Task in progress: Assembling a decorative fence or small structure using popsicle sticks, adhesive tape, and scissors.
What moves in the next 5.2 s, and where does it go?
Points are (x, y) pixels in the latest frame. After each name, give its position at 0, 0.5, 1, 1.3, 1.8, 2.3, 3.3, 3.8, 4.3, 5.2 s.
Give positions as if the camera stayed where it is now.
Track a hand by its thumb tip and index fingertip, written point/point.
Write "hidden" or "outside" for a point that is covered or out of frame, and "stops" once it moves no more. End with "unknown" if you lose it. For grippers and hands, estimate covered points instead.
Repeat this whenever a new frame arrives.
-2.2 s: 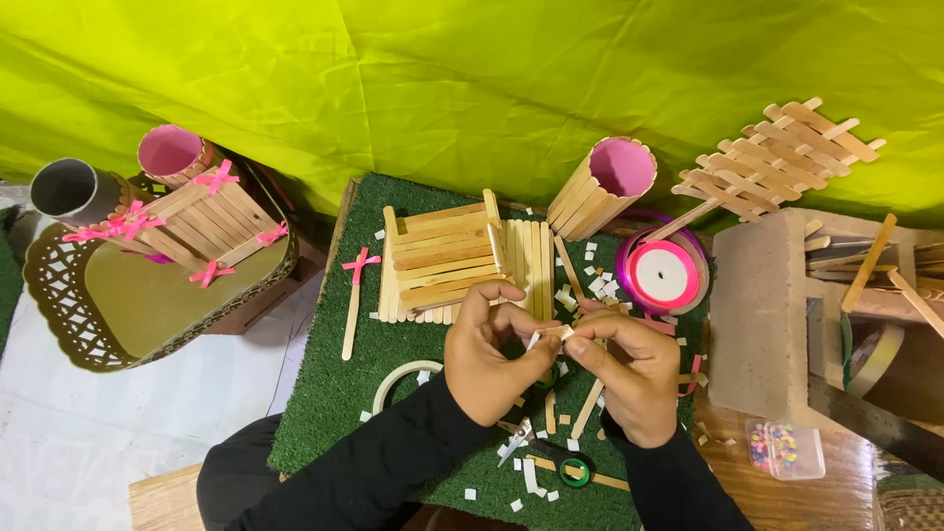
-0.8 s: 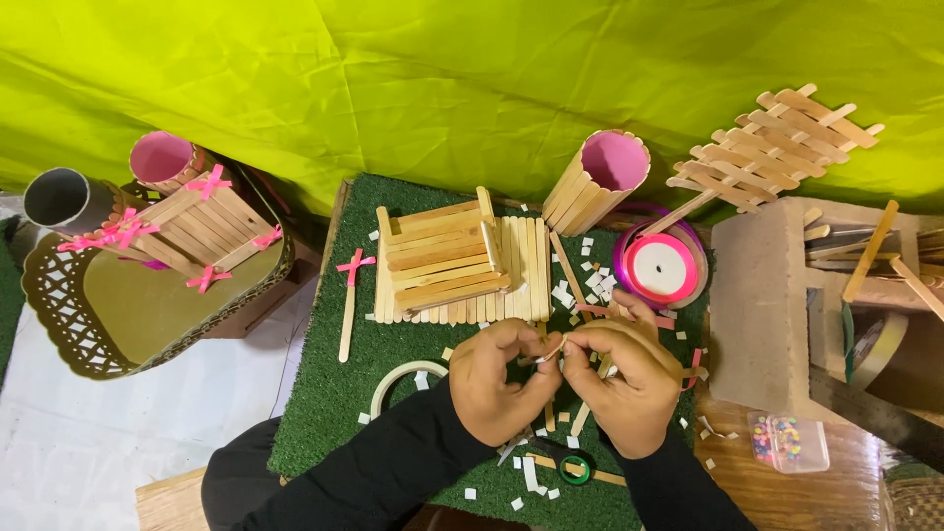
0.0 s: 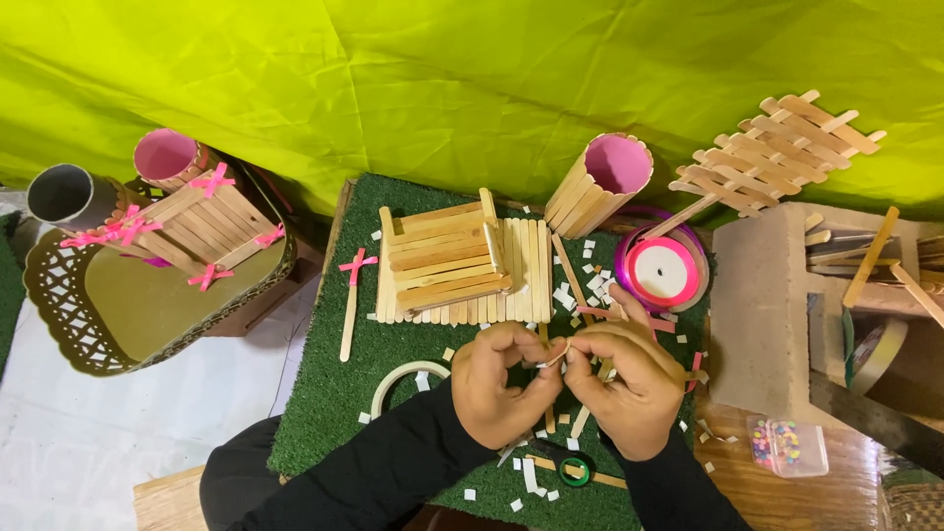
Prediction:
small popsicle stick panel with taped edges: (555, 357) (554, 351) (558, 360) (551, 349) (558, 358) (564, 368) (572, 377) (559, 349) (560, 361) (562, 357)
left hand: (556, 358)/(528, 335) (556, 357)/(523, 327) (559, 361)/(533, 333) (551, 355)/(516, 313) (557, 362)/(528, 338) (561, 380)/(538, 331) (570, 383)/(547, 356) (560, 362)/(519, 312) (560, 372)/(528, 334) (559, 367)/(521, 326)
right hand: (570, 349)/(578, 349) (567, 350)/(574, 342) (575, 351)/(582, 354) (574, 357)/(573, 339) (577, 357)/(579, 347) (586, 363)/(592, 370) (590, 375)/(601, 379) (580, 351)/(585, 346) (576, 357)/(586, 357) (582, 362)/(588, 356)

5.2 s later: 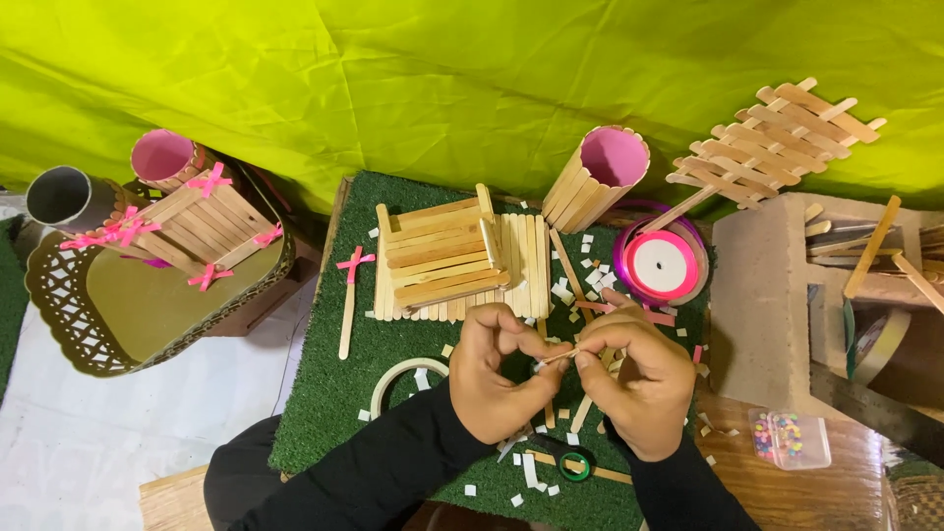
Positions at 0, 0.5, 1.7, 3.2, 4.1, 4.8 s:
small popsicle stick panel with taped edges: (558, 357) (567, 380) (559, 324) (555, 353) (556, 357) (566, 356)
left hand: (554, 367)/(516, 326) (570, 384)/(536, 364) (547, 345)/(522, 278) (551, 364)/(516, 314) (558, 367)/(520, 346) (580, 384)/(555, 396)
right hand: (577, 361)/(583, 355) (590, 379)/(600, 386) (579, 339)/(586, 307) (578, 362)/(581, 352) (577, 365)/(583, 355) (594, 374)/(598, 375)

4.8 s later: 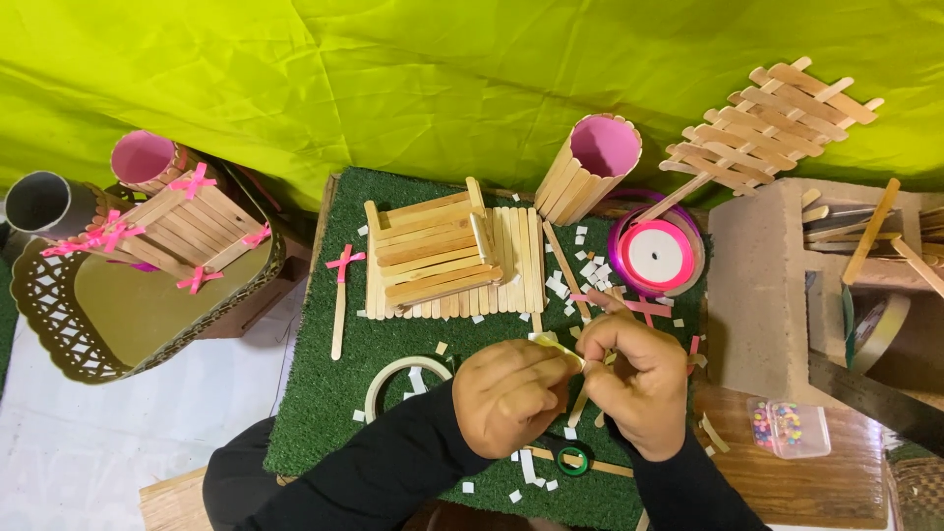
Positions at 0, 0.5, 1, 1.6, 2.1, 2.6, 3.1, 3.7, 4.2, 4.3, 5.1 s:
small popsicle stick panel with taped edges: (561, 351) (566, 364) (559, 366) (545, 339) (551, 351) (553, 347) (549, 360) (527, 308) (506, 321) (504, 319) (484, 331)
left hand: (575, 379)/(550, 392) (564, 376)/(535, 346) (554, 371)/(533, 327) (545, 349)/(499, 334) (556, 359)/(507, 355) (553, 361)/(522, 338) (551, 343)/(525, 303) (517, 297)/(494, 293) (511, 298)/(489, 294) (507, 299)/(486, 291) (461, 313)/(445, 293)
right hand: (590, 369)/(593, 370) (592, 369)/(601, 379) (588, 368)/(596, 373) (566, 345)/(573, 337) (571, 349)/(579, 353) (582, 358)/(579, 358) (584, 340)/(588, 350) (600, 308)/(602, 301) (518, 343)/(519, 356) (519, 335)/(519, 354) (496, 347)/(494, 327)

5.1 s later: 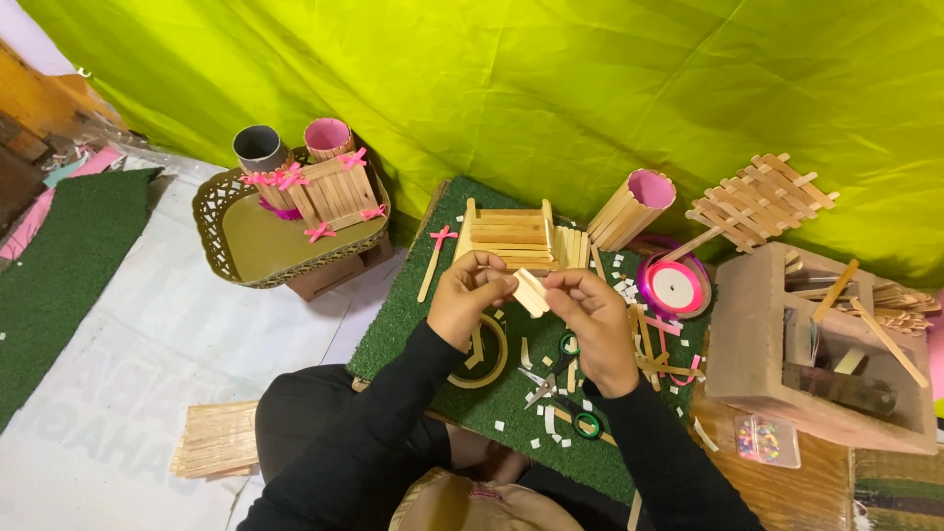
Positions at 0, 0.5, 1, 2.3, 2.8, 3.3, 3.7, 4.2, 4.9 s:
small popsicle stick panel with taped edges: (531, 292) (536, 350) (559, 341) (501, 254) (501, 262) (498, 265) (502, 265) stops
left hand: (513, 282)/(502, 268) (522, 334)/(527, 337) (427, 283)/(413, 271) (481, 260)/(477, 205) stops
right hand: (545, 291)/(543, 283) (532, 346)/(529, 335) (559, 346)/(559, 331) (502, 267)/(519, 209) (501, 273)/(527, 205) (504, 277)/(533, 210) (504, 276)/(532, 210) (507, 274)/(541, 208) (504, 282)/(534, 219)

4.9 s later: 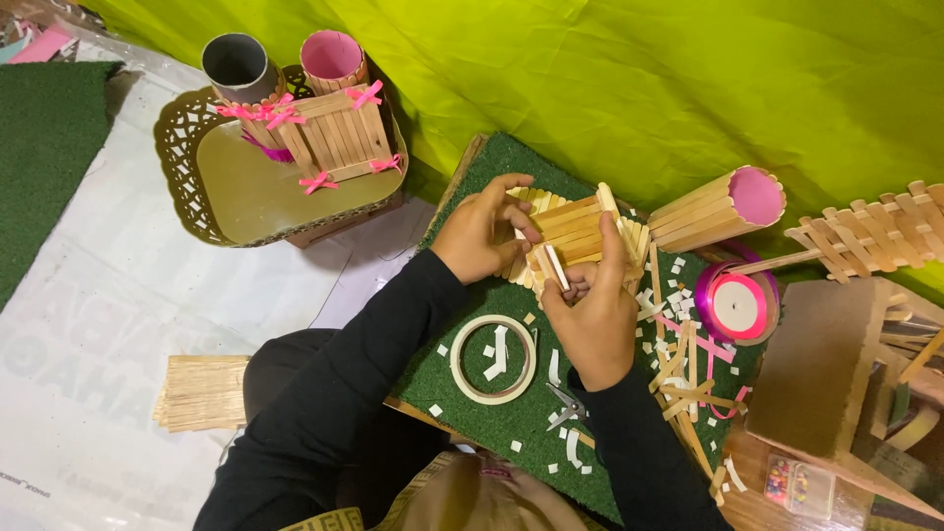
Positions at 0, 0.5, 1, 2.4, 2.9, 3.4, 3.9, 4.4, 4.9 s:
popsicle stick bench structure: (574, 235) (575, 235) (573, 238) (578, 238) (584, 246) (591, 247) (603, 245) (596, 250) (595, 251)
left hand: (524, 249)/(531, 183) (525, 251)/(532, 185) (524, 250)/(530, 185) (535, 255)/(536, 213) (532, 252)/(530, 209) (526, 224)/(522, 182) (605, 214)/(631, 177) (607, 227)/(647, 177) (604, 229)/(644, 175)
right hand: (555, 288)/(610, 218) (556, 290)/(611, 218) (553, 293)/(616, 223) (545, 301)/(614, 230) (582, 310)/(641, 251) (667, 280)/(726, 236) (651, 257)/(707, 200) (645, 258)/(716, 196) (645, 257)/(717, 189)

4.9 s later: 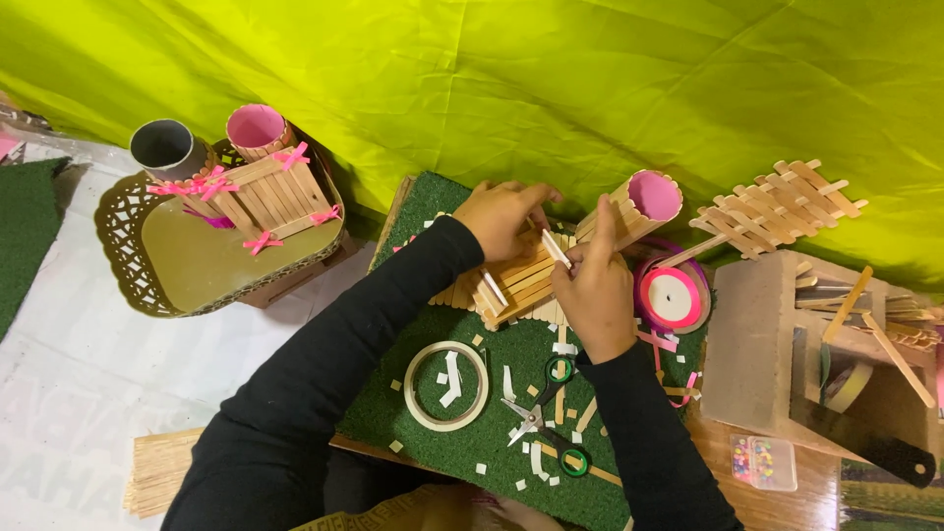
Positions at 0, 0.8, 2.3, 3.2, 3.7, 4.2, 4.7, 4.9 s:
left hand: (528, 251)/(553, 195) (526, 251)/(550, 199) (536, 243)/(562, 205) (537, 241)/(556, 210) (537, 242)/(554, 211) (539, 244)/(553, 207) (505, 235)/(522, 200) (475, 288)/(498, 238)
right hand: (565, 271)/(611, 199) (570, 264)/(619, 200) (566, 276)/(627, 207) (565, 277)/(625, 218) (571, 281)/(631, 220) (573, 284)/(632, 221) (576, 284)/(624, 231) (562, 293)/(595, 250)

